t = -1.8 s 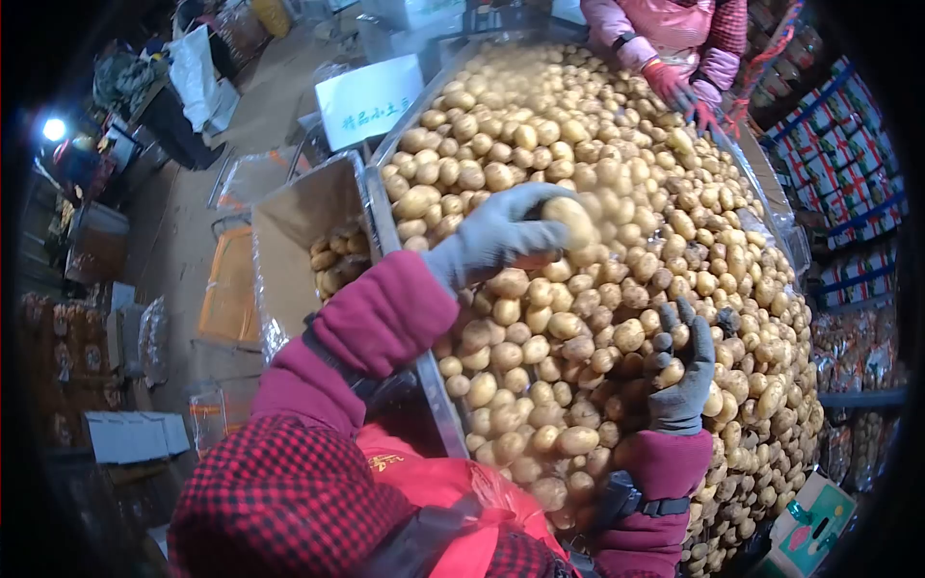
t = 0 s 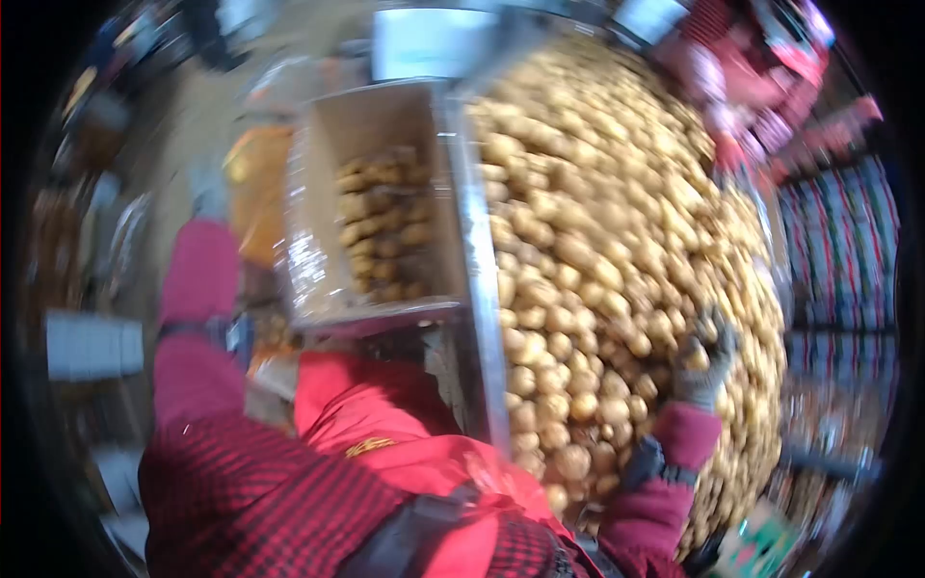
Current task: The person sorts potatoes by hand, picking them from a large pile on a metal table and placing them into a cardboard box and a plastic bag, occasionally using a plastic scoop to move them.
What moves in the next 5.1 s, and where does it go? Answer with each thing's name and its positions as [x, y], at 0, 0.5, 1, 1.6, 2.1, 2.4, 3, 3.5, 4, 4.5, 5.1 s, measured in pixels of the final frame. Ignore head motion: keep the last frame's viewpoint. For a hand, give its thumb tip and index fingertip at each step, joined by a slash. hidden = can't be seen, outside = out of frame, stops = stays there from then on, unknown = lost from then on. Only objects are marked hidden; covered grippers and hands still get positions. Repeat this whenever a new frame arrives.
large pale yellow potato: hidden hidden hidden hidden [725, 302] [696, 261] [670, 228] [479, 220] [332, 269] [231, 323] [199, 258]
left hand: [228, 158]/[222, 150] [585, 344]/[628, 317] [668, 246]/[690, 237] [753, 324]/[762, 313] [717, 309]/[728, 301] [697, 278]/[708, 259] [680, 240]/[676, 209] [480, 204]/[485, 188] [327, 277]/[328, 245] [212, 317]/[230, 309] [201, 260]/[189, 246]
right hand: [701, 332]/[711, 310] [730, 328]/[717, 303] [719, 335]/[717, 308] [711, 336]/[706, 306] [721, 329]/[707, 306] [700, 336]/[707, 308] [716, 329]/[707, 306] [717, 328]/[706, 303] [715, 319]/[699, 294] [705, 314]/[690, 297] [708, 318]/[691, 299]

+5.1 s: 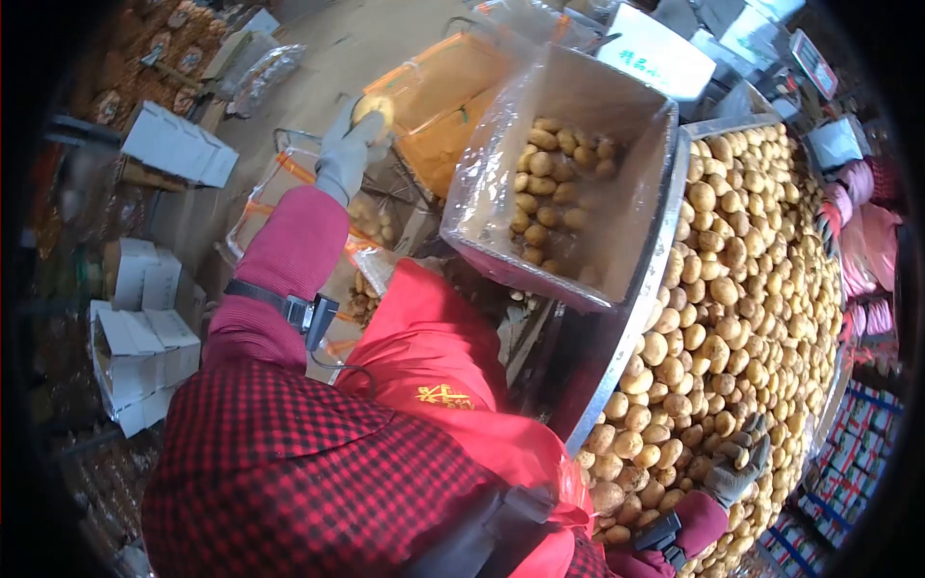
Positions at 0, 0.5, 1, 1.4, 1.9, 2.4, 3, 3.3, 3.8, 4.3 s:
handful of small potatoes: [740, 455] [738, 457] [746, 453] [744, 455] [749, 457] [756, 454] [753, 453] [752, 455] [758, 454] [757, 468]
left hand: [378, 118]/[366, 98] [276, 174]/[271, 166] [618, 242]/[647, 196] [715, 381]/[753, 384] [775, 358]/[795, 348] [805, 317]/[819, 303] [760, 379]/[778, 386] [752, 376]/[772, 375] [789, 395]/[798, 390] [737, 411]/[757, 421]
right hand: [766, 441]/[763, 417] [761, 442]/[762, 420] [770, 443]/[767, 417] [770, 443]/[772, 420] [770, 447]/[772, 424] [771, 445]/[772, 424] [765, 445]/[772, 423] [755, 443]/[773, 424] [762, 455]/[775, 430] [774, 457]/[783, 433]

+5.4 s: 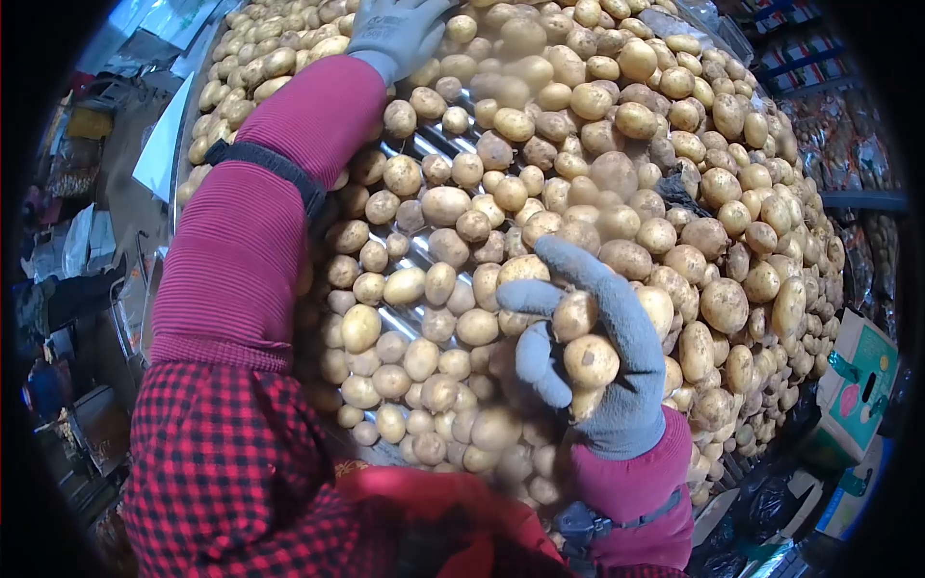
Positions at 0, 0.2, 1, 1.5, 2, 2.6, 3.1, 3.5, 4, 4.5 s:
handful of small potatoes: [587, 357] [585, 361] [578, 364] [575, 357] [574, 354] [570, 365] [570, 368] [576, 354] [578, 335] [575, 324]
handful of tiny potatoes: hidden hidden hidden hidden [275, 266] [270, 319] [270, 358] [271, 385] [236, 464] [255, 512]
left hand: [444, 25]/[451, 0] [410, 81]/[428, 46] [410, 201]/[423, 171] [426, 175]/[438, 154] [240, 256]/[286, 189] [388, 260]/[394, 225] [397, 259]/[408, 234] [268, 392]/[266, 349] [217, 465]/[221, 441] [236, 511]/[232, 496]
right hand: [584, 327]/[546, 252] [574, 336]/[551, 252] [599, 323]/[555, 258] [605, 307]/[550, 252] [617, 288]/[528, 252] [604, 314]/[540, 261] [606, 314]/[539, 265] [611, 307]/[537, 259] [601, 281]/[536, 230] [568, 284]/[512, 235]

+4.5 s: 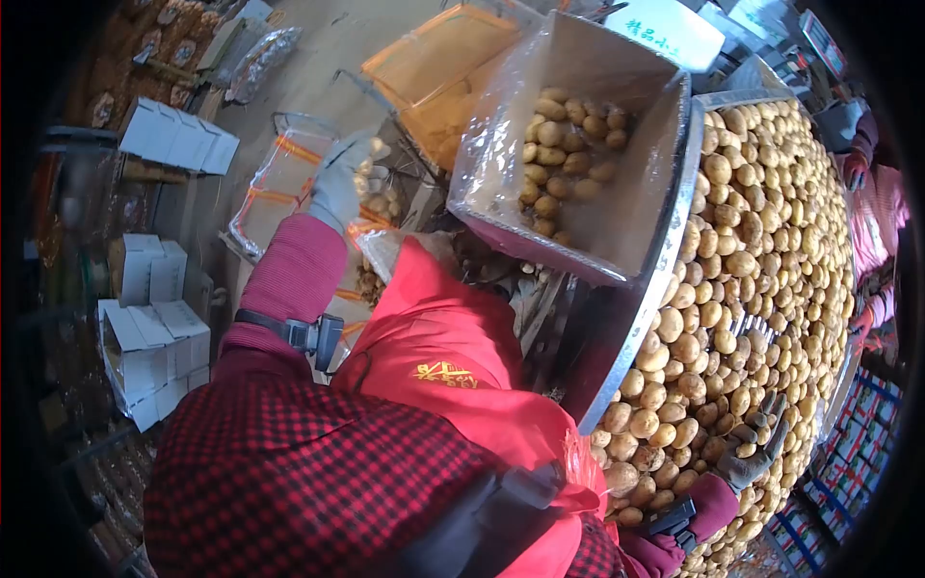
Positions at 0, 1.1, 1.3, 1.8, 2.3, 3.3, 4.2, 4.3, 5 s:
handful of small potatoes: [754, 438] [753, 437] [752, 437] [680, 476] hidden hidden hidden hidden hidden
handful of tiny potatoes: [370, 173] [319, 217] [373, 201] [532, 404] outside hidden hidden hidden hidden
left hand: [372, 144]/[378, 134] [317, 202]/[322, 192] [377, 182]/[386, 170] [748, 474]/[770, 486] [677, 576]/outside [678, 431]/[695, 429] [705, 433]/[729, 427] [725, 425]/[748, 420] [784, 261]/[806, 259]
right hand: [783, 426]/[782, 395] [772, 423]/[781, 403] [779, 422]/[777, 398] [752, 465]/[744, 409] [692, 575]/[717, 546] outside [783, 498]/[796, 482] [778, 453]/[786, 436] [762, 446]/[767, 427]

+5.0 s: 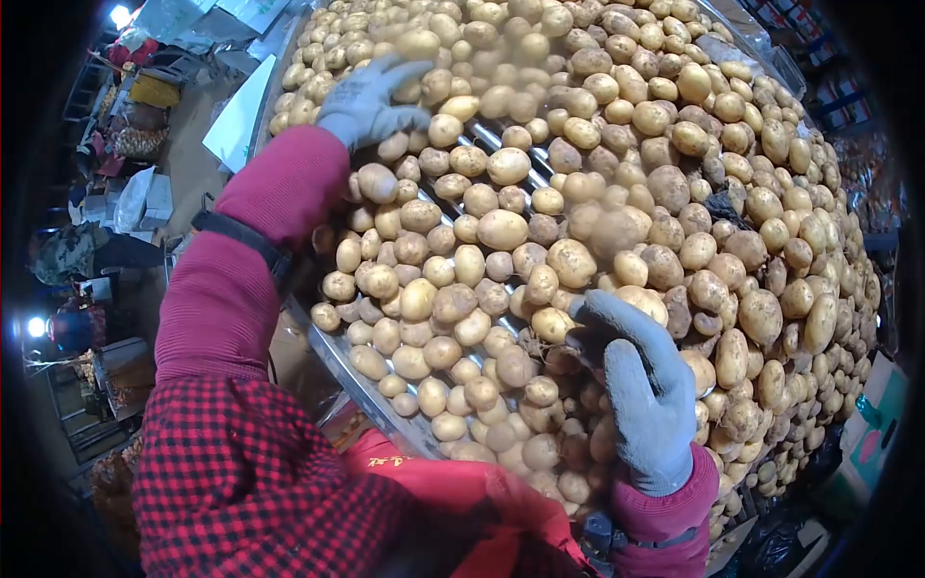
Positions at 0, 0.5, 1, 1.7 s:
left hand: [417, 115]/[427, 63] [397, 170]/[394, 109] [398, 217]/[414, 170] [414, 249]/[444, 216]
right hand: [609, 349]/[596, 303] [605, 340]/[590, 300] [598, 341]/[581, 304] [606, 330]/[589, 294]

